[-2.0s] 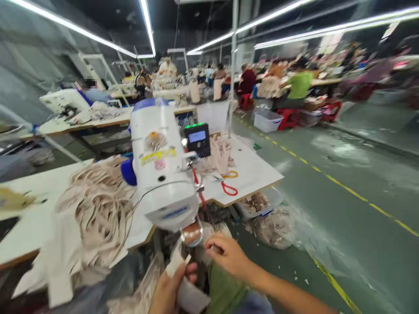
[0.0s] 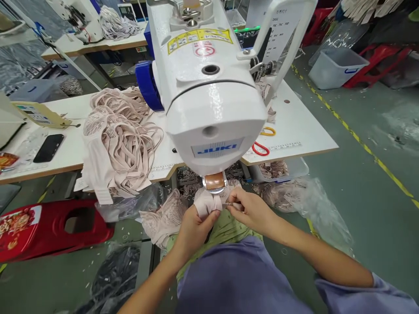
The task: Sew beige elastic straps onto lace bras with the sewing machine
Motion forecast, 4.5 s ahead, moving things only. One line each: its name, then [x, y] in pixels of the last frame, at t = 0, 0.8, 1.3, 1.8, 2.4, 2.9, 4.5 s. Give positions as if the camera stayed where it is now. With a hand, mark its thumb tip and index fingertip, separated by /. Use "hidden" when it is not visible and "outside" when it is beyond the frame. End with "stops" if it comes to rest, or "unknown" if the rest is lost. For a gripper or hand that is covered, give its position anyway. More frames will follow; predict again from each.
beige lace bra: [213, 202] [217, 199] [213, 200] [204, 203] [198, 189] [199, 190] [187, 204]
left hand: [220, 209]/[221, 214] [224, 202]/[217, 211] [222, 199]/[217, 207] [178, 219]/[178, 183] [211, 201]/[216, 185] [215, 200]/[219, 182] [217, 195]/[210, 178]
right hand: [230, 207]/[232, 206] [226, 205]/[224, 208] [224, 203]/[227, 210] [225, 196]/[226, 197] [223, 181]/[226, 184] [222, 175]/[220, 179] unknown

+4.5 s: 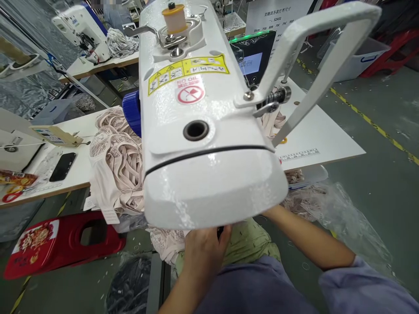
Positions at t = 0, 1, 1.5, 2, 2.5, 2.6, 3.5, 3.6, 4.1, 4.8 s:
scissors with red and yellow handles: [282, 150] [282, 150] [282, 150] [282, 150] [282, 150] [282, 150] [277, 168] [281, 176] [236, 259] [237, 259]
beige lace bra: [191, 233] [194, 229] [224, 238] [221, 238] [218, 237] [219, 236] [222, 229] [214, 231] [213, 226] [209, 227]

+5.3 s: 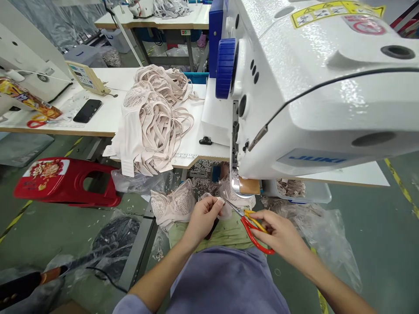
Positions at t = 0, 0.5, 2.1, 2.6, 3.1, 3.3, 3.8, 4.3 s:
scissors with red and yellow handles: [250, 223] hidden hidden hidden [329, 141] stops
beige lace bra: [226, 201] [232, 206] [233, 191] [220, 196] [240, 198] [240, 195] [245, 192] [254, 189]
left hand: [224, 201]/[219, 212] [231, 201]/[230, 212] [243, 206]/[242, 184] [241, 206]/[239, 185] [239, 205]/[239, 184] [238, 205]/[240, 183] [245, 204]/[246, 183] [244, 205]/[236, 175]
right hand: [253, 228]/[249, 220] [281, 184]/[279, 174] unknown

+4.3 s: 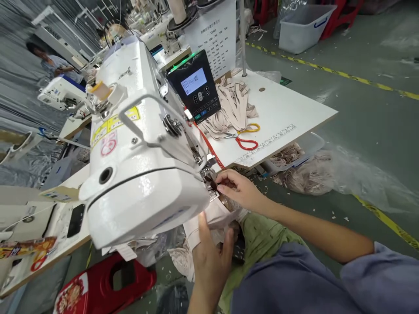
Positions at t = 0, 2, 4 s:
beige lace bra: [182, 260] [177, 268] [248, 238]
left hand: [224, 229]/[199, 208] [196, 266]/[195, 269] [257, 228]/[268, 233]
right hand: [218, 187]/[215, 184] [214, 260]/[208, 244] [239, 200]/[237, 205]

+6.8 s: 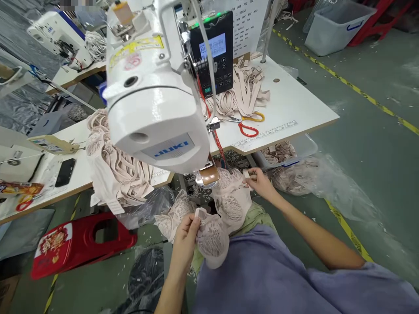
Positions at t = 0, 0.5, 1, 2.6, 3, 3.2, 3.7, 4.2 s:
beige lace bra: [223, 218] [223, 226] [208, 239] [81, 158] [81, 158] [81, 158] hidden hidden
beige lace bra: [174, 218] [174, 218] [174, 218] [174, 218] [172, 221] [165, 225] [235, 229] [267, 219]
left hand: [198, 216]/[199, 226] [199, 229]/[203, 239] [156, 227]/[158, 233] unknown
right hand: [244, 178]/[243, 173] [214, 202]/[216, 200] [218, 193]/[220, 201] unknown

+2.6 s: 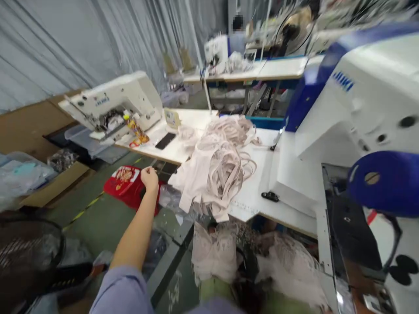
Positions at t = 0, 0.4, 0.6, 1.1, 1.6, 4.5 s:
beige lace bra: [215, 251] [214, 253] [212, 257] outside hidden outside

